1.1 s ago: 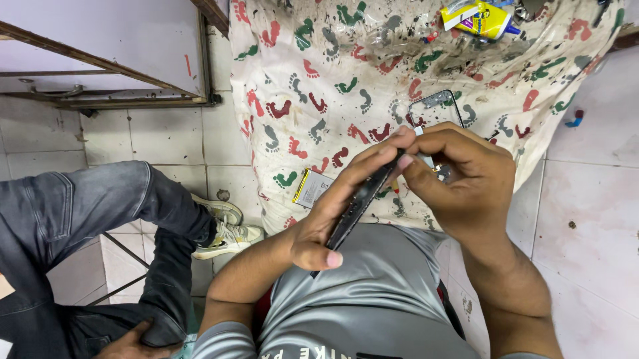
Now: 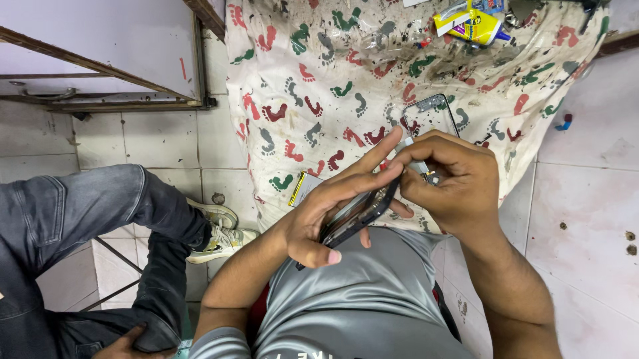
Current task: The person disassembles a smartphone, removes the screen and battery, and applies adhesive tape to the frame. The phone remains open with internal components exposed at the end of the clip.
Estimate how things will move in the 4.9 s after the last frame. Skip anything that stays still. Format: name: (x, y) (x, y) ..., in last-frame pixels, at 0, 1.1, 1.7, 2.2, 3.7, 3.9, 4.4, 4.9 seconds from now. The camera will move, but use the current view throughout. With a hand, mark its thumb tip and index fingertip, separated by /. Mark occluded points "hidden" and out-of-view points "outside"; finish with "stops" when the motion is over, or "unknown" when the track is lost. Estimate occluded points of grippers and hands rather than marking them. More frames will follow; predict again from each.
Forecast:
black smartphone chassis: (357, 214) (362, 224) (345, 210) (345, 200) (350, 223) (350, 218) (355, 208) (352, 208)
small metal blade: (416, 163) (416, 168) (427, 170) hidden (433, 174) (434, 170) (430, 152) (421, 145)
left hand: (333, 259)/(393, 170) (340, 270)/(400, 184) (292, 228)/(405, 155) (292, 207)/(395, 142) (294, 234)/(405, 178) (298, 220)/(409, 170) (306, 214)/(405, 151) (309, 226)/(399, 151)
right hand: (404, 173)/(402, 160) (396, 179)/(401, 168) (444, 196)/(432, 191) (472, 266)/(459, 259) (419, 196)/(425, 185) (416, 187)/(424, 179) (421, 173)/(419, 164) (418, 172)/(408, 158)

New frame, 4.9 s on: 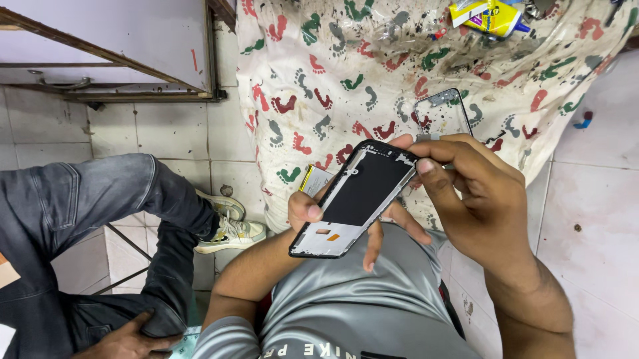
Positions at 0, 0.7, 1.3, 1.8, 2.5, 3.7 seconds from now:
black smartphone chassis: (354, 199) (346, 200) (356, 215) (377, 222) (363, 219) (344, 203)
small metal blade: (427, 137) (417, 137) (439, 145) (439, 153) (434, 150) (462, 179)
left hand: (310, 215)/(405, 143) (307, 221)/(400, 144) (334, 244)/(404, 148) (369, 261)/(405, 153) (356, 254)/(401, 146) (293, 197)/(408, 160)
right hand: (423, 164)/(413, 149) (412, 161)/(405, 150) (420, 163)/(430, 154) (410, 172)/(428, 159) (422, 175)/(431, 169) (430, 187)/(440, 176)

